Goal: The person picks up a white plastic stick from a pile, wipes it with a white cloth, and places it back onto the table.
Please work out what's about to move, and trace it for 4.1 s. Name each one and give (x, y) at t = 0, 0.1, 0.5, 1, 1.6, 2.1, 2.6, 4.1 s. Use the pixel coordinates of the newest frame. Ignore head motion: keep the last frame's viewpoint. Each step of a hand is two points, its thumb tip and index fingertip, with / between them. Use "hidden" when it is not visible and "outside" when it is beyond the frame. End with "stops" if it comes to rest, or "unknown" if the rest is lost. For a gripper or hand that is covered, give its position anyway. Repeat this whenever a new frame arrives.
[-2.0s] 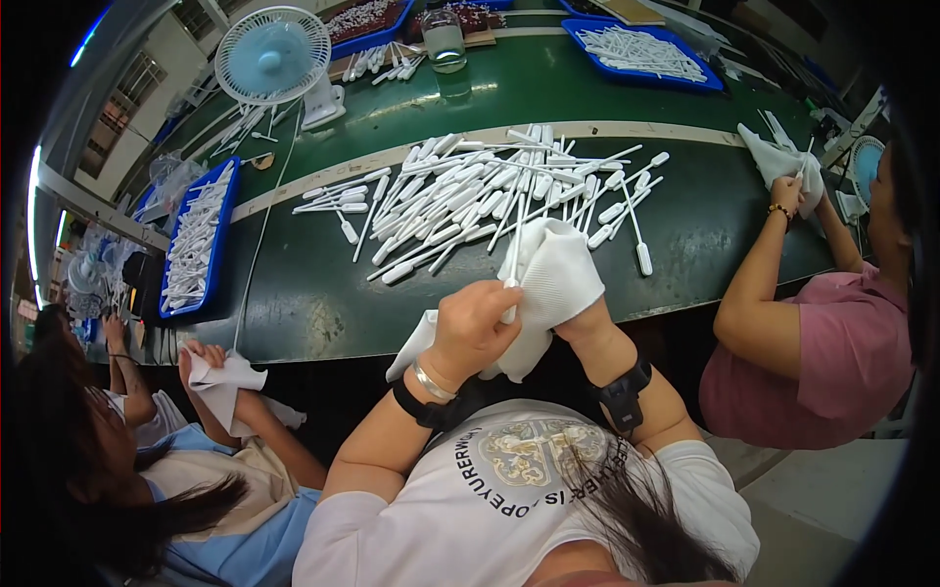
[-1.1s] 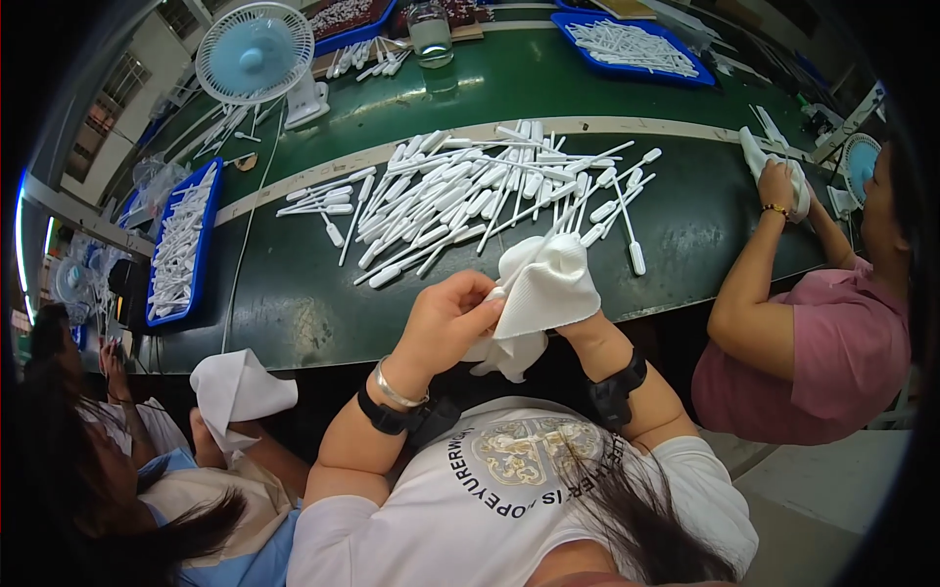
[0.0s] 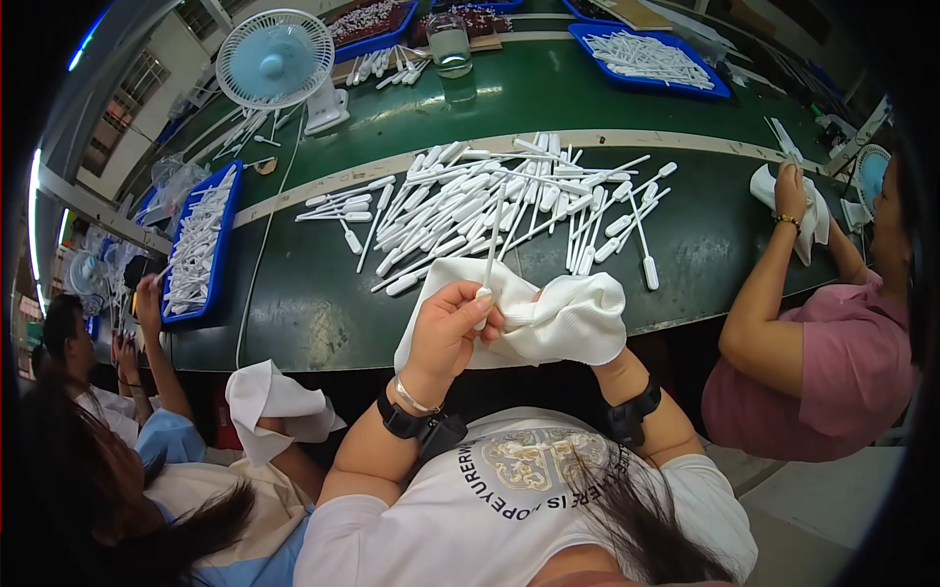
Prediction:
white cloth: (546, 318) (544, 319) (527, 318) (524, 314) (539, 322) (546, 321) (516, 315) (533, 326)
white plastic stick: (491, 257) (487, 255) (443, 146) (390, 63) hidden hidden hidden hidden
left hand: (482, 298)/(488, 299) (479, 295)/(485, 297) (441, 181)/(449, 191) (396, 74)/(398, 75) (380, 70)/(376, 75) (380, 72)/(373, 76) (453, 79)/(450, 85) (431, 274)/(452, 265)
right hand: (551, 318)/(540, 302) (554, 317)/(543, 304) (529, 339)/(526, 310) (552, 329)/(542, 330) (532, 335)/(541, 345) (531, 337)/(557, 345) (540, 322)/(546, 321) (548, 329)/(552, 313)

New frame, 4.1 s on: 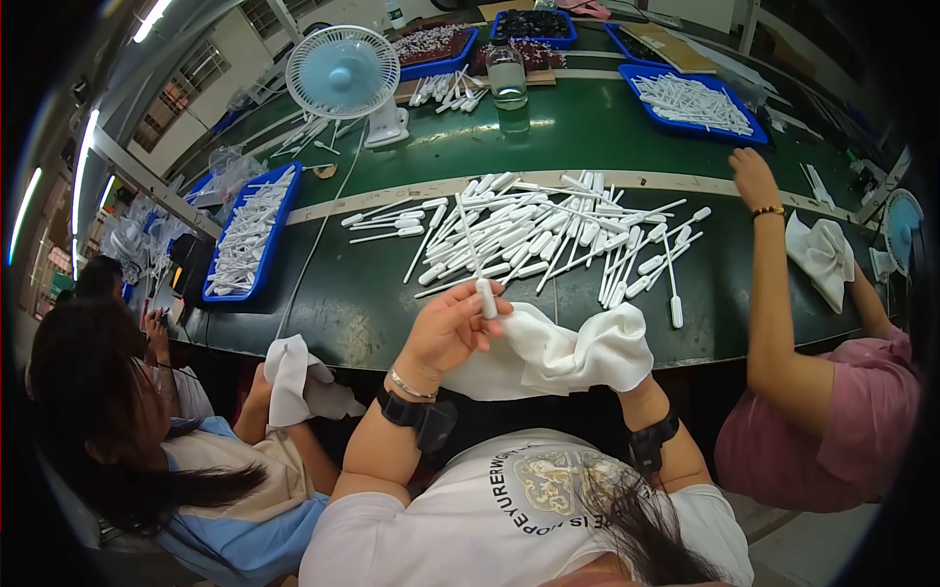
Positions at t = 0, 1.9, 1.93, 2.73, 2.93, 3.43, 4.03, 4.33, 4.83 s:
white cloth: (561, 352) (562, 361) (563, 358) (565, 363) (556, 347) (566, 359) (565, 357) (564, 356) (580, 358)
white plastic stick: (474, 258) (448, 93) (448, 92) hidden hidden hidden hidden hidden hidden
left hand: (474, 291)/(494, 286) (450, 112)/(447, 114) (452, 108)/(448, 110) (450, 105)/(445, 103) (470, 101)/(472, 106) (495, 271)/(500, 265) (527, 251)/(545, 249) (523, 244)/(538, 243) (517, 284)/(545, 281)
right hand: (574, 357)/(580, 342) (587, 378)/(587, 379) (588, 380)/(586, 379) (584, 383)/(583, 381) (577, 364)/(584, 358) (585, 364)/(590, 337) (587, 348)/(594, 331) stops

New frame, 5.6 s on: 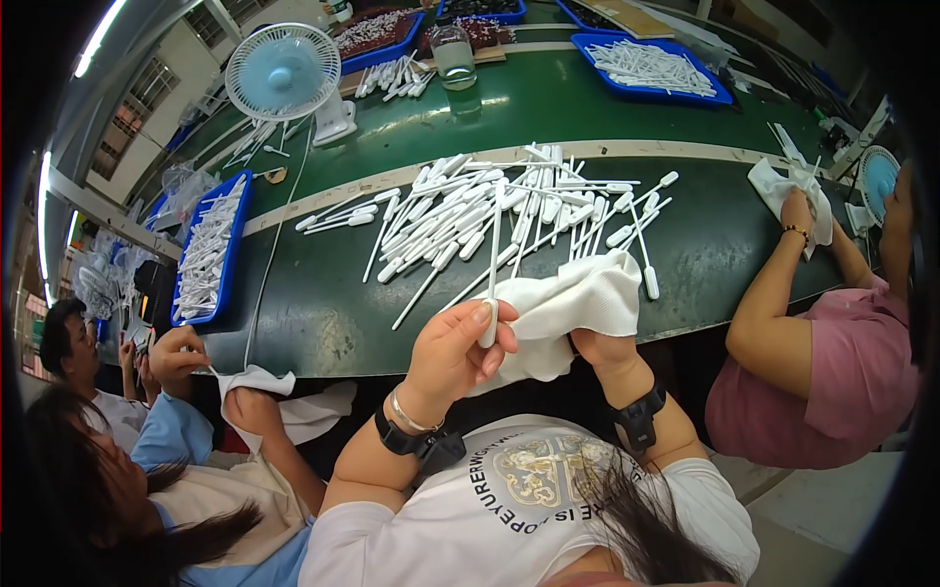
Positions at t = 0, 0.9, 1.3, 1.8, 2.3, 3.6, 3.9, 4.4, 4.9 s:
white cloth: (566, 308) (587, 333) (568, 324) (566, 327) (556, 325) (554, 302) (552, 306) (550, 322) (557, 298)
white plastic stick: (493, 267) (572, 278) (548, 259) hidden hidden (533, 314) (532, 323) (525, 296) (535, 329)
left hand: (483, 306)/(510, 320) (548, 333)/(561, 336) (534, 312)/(546, 305) (551, 336)/(548, 325) (545, 344)/(542, 335) (506, 338)/(502, 326) (513, 351)/(507, 348) (494, 331)/(509, 346) (509, 341)/(521, 365)
right hand: (604, 285)/(582, 267) (575, 326)/(567, 294) (544, 339)/(538, 308) (542, 329)/(543, 296) (544, 332)/(546, 299) (586, 292)/(584, 263) (592, 302)/(587, 269) (557, 308)/(535, 283) (588, 292)/(573, 265)

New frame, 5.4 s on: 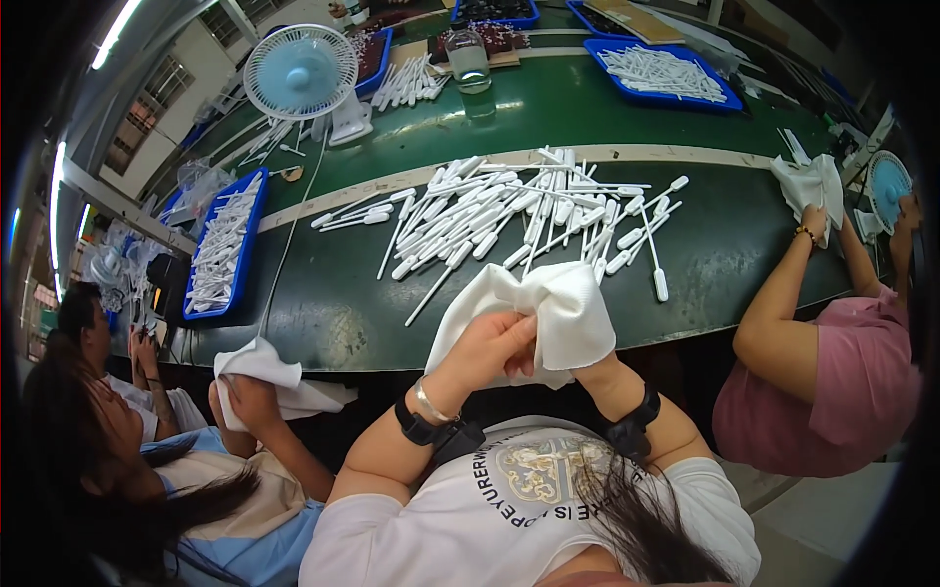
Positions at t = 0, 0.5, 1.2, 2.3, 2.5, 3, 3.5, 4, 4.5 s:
white cloth: (546, 316) (535, 318) (548, 319) (564, 315) (569, 311) (565, 319) (567, 322) (571, 311) (572, 311)
white plastic stick: (515, 296) (479, 257) (507, 282) (505, 273) (519, 303) (486, 269) (518, 267) (554, 288) (538, 324)
left hand: (529, 325)/(535, 341) (475, 241)/(493, 244) (515, 279)/(520, 282) (524, 284)/(533, 282) (550, 301)/(553, 291) (493, 273)/(509, 265) (512, 296)/(525, 288) (539, 331)/(545, 315) (540, 336)/(532, 336)
right hand: (552, 326)/(529, 300) (525, 322)/(524, 284) (532, 315)/(532, 286) (549, 307)/(551, 285) (553, 303)/(556, 281) (568, 298)/(573, 274) (565, 304)/(574, 277) (552, 313)/(554, 284) (549, 312)/(554, 293)

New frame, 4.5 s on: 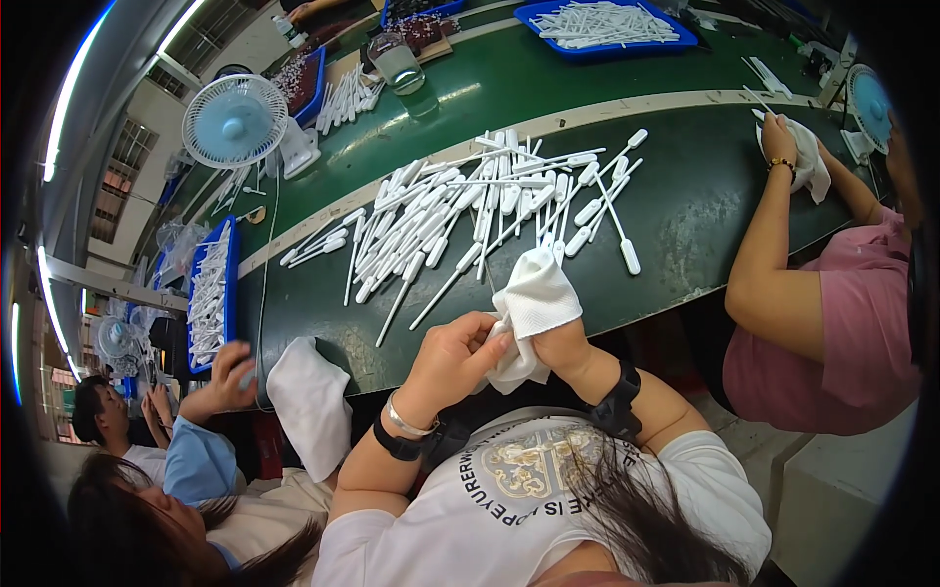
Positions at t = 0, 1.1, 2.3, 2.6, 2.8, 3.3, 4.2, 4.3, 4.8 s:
white cloth: (533, 305) (600, 308) (595, 319) (603, 325) (605, 331) (604, 343) (599, 326) (594, 323) (587, 319)
small bunch of white plastic sticks: hidden hidden (373, 93) (373, 93) (373, 93) (373, 93) (377, 91) (380, 93) (440, 96)
left hand: (503, 338)/(498, 337) (582, 41)/(580, 42) (382, 110)/(365, 107) (380, 93)/(377, 89) (370, 94)/(369, 91) (352, 105)/(352, 107) (383, 105)/(366, 107) (385, 109)/(370, 114) (430, 125)/(415, 118)
right hand: (509, 311)/(510, 290) (570, 308)/(568, 297) (590, 329)/(596, 301) (595, 333)/(600, 308) (601, 344)/(602, 317) (595, 350)/(589, 326) (592, 330)/(583, 308) (587, 328)/(580, 303) (582, 335)/(584, 298)

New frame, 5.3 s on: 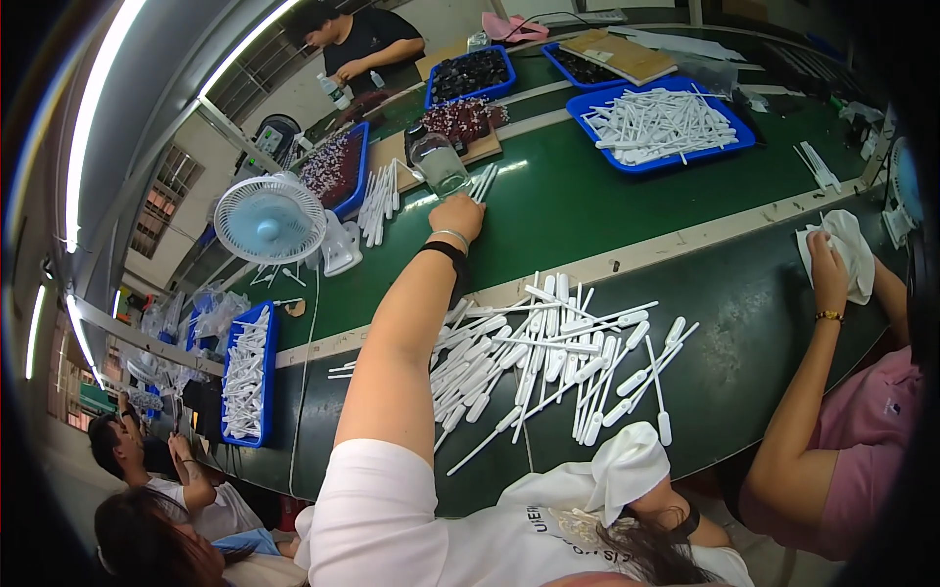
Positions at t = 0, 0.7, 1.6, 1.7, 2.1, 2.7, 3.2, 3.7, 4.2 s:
white cloth: (605, 473) hidden (600, 476) (597, 473) (592, 468) (558, 477) (567, 481) (562, 488) (573, 484)
white plastic stick: (485, 440) (485, 440) (485, 440) (485, 440) (502, 424) (477, 494) (528, 494) (554, 468) (542, 457)
left hand: (482, 206)/(463, 207) (492, 212)/(468, 193) (493, 247)/(484, 226) (478, 253)/(475, 234) (499, 424)/(499, 410) (444, 504)/(436, 499) (531, 487)/(527, 475) (524, 499)/(530, 505) (522, 493)/(528, 497)

